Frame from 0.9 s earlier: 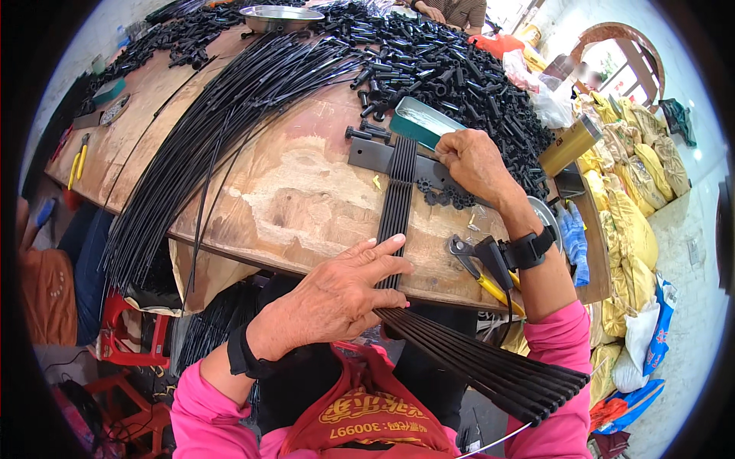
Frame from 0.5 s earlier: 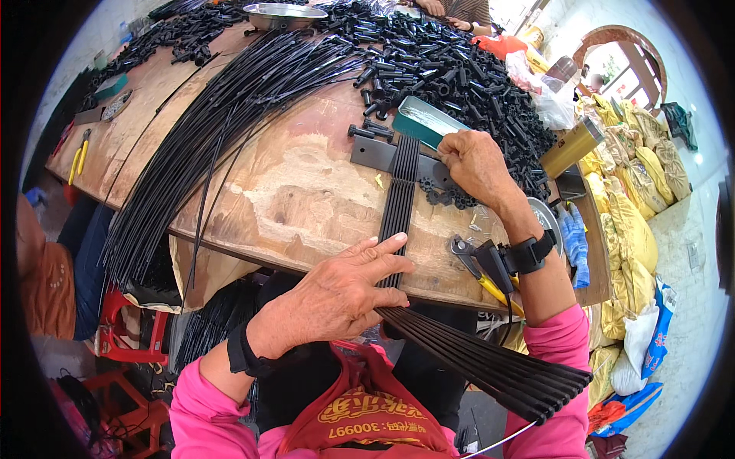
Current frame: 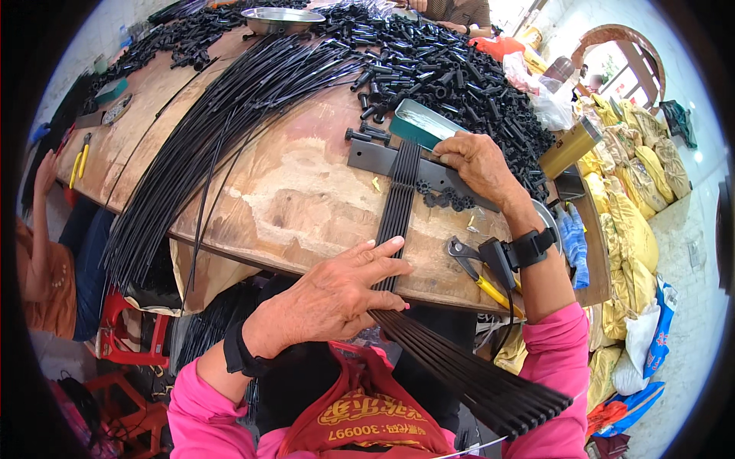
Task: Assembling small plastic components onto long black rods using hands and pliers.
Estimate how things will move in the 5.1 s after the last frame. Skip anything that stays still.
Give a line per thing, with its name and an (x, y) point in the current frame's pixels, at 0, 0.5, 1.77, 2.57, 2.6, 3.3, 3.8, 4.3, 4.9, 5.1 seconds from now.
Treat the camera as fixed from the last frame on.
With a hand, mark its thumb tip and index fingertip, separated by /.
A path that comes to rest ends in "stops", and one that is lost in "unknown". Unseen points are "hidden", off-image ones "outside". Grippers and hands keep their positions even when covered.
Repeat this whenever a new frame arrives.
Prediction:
bundle of black rods threaded on a wire: (386, 308) (379, 303) (375, 297) (354, 277) (362, 276) (356, 271) (360, 269) (384, 258) (384, 300) (384, 301)
left hand: (381, 320)/(397, 308) (372, 319)/(397, 310) (362, 314)/(396, 306) (361, 316)/(378, 295) (355, 314)/(374, 291) (338, 290)/(387, 262) (349, 300)/(381, 253) (377, 321)/(397, 304) stops
right hand: (446, 156)/(440, 152) (447, 156)/(442, 153) (449, 155)/(438, 150) (697, 330)/(684, 338) (697, 351)/(682, 355) unknown

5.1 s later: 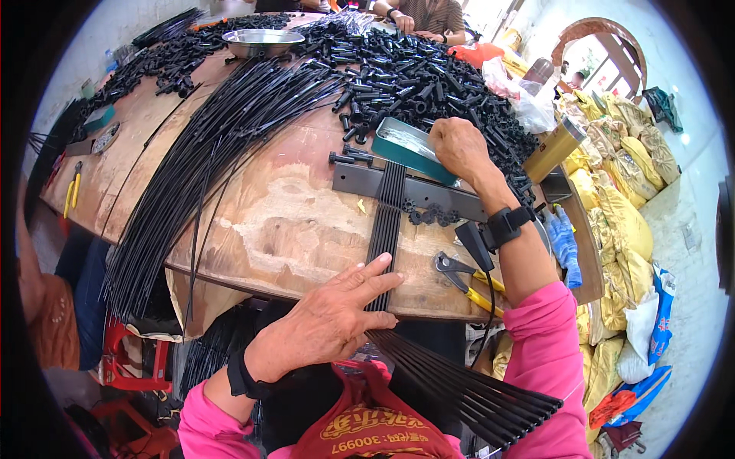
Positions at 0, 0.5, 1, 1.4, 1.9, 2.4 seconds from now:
thin metal wire pin: (427, 145) (419, 176) (417, 175) stops
right hand: (438, 138)/(437, 143) (440, 175)/(438, 172) (443, 177)/(436, 174) (442, 178)/(434, 176) (437, 175)/(429, 171) (437, 175)/(430, 171)

